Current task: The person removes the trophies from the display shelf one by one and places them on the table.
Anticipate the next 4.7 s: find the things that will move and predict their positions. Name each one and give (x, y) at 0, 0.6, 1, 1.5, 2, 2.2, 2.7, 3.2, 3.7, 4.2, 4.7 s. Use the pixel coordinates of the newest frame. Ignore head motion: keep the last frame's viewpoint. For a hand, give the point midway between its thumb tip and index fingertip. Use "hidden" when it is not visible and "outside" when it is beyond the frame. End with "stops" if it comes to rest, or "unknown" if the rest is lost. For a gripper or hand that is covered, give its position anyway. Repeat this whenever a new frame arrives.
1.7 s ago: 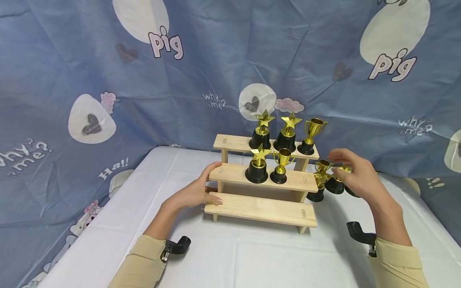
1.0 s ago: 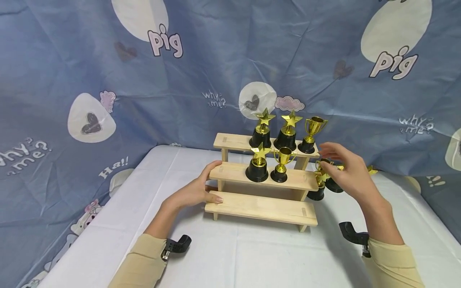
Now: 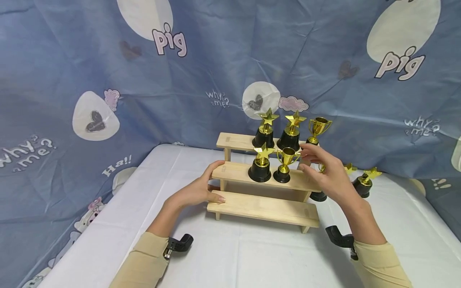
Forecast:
small gold cup trophy: (285, 166) (285, 166) (284, 166) (290, 166) (297, 166) (298, 166) (309, 164) (324, 160) (336, 158) (347, 160) (349, 166)
right hand: (294, 155) (284, 157) (282, 158) (288, 158) (296, 156) (297, 155) (309, 153) (325, 150) (341, 148) (353, 149) (354, 154)

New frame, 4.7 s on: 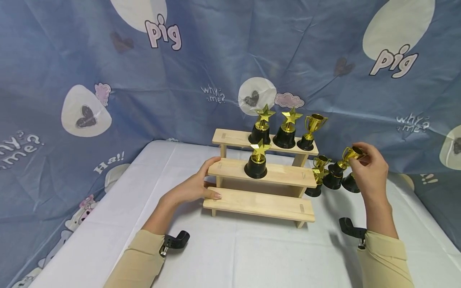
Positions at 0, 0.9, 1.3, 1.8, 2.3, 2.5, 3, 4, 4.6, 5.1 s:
small gold cup trophy: (344, 162) (334, 172) (332, 180) (332, 185) stops
right hand: (349, 151) (337, 164) (335, 170) (333, 177) (332, 176) (332, 173) (329, 158) (297, 150) (277, 151) (265, 151)

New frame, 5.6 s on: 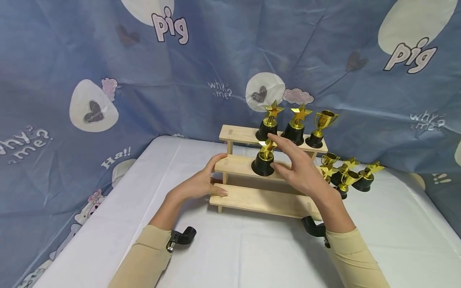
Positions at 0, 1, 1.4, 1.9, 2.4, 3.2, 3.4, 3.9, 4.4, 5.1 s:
gold star trophy: (264, 158) (271, 159) (281, 159) (292, 158) (317, 153) (352, 154) (361, 154) (376, 160) (381, 163) (382, 176)
right hand: (265, 151) (281, 148) (289, 146) (301, 144) (331, 138) (367, 136) (377, 137) (391, 145) (395, 150) (393, 160)

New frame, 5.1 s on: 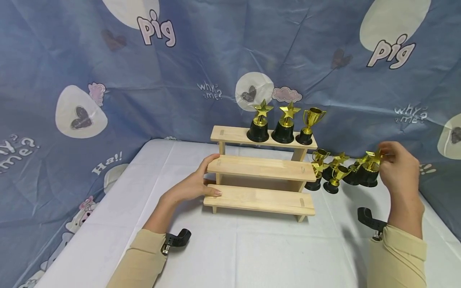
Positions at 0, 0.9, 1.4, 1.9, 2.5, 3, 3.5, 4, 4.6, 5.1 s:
gold star trophy: (370, 170) (352, 182) (354, 184) (355, 185) (348, 186) stops
right hand: (380, 154) (362, 169) (364, 172) (365, 174) (363, 160) (355, 145) (339, 140) (322, 140) (308, 139) (303, 136)

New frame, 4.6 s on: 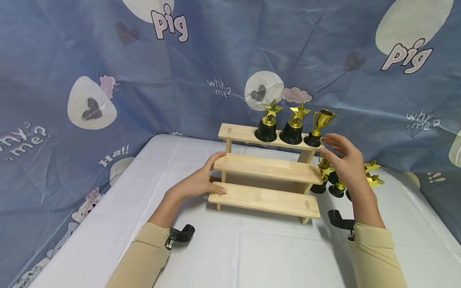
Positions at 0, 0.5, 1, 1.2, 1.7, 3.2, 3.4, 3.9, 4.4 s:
large gold cup trophy: (318, 129) (318, 129) (317, 128) (317, 128) (316, 128) (344, 139) (348, 142) (341, 157) (332, 174)
right hand: (317, 141) (312, 138) (310, 138) (311, 137) (310, 136) (345, 136) (346, 141) (334, 162) (328, 182)

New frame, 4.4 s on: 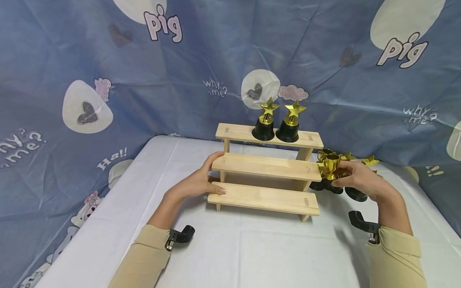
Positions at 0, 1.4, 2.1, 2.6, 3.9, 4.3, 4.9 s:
large gold cup trophy: (330, 171) (328, 195) (328, 196) (325, 200) stops
right hand: (326, 179) (319, 201) (320, 192) (328, 179) (301, 120) (294, 105) (289, 106)

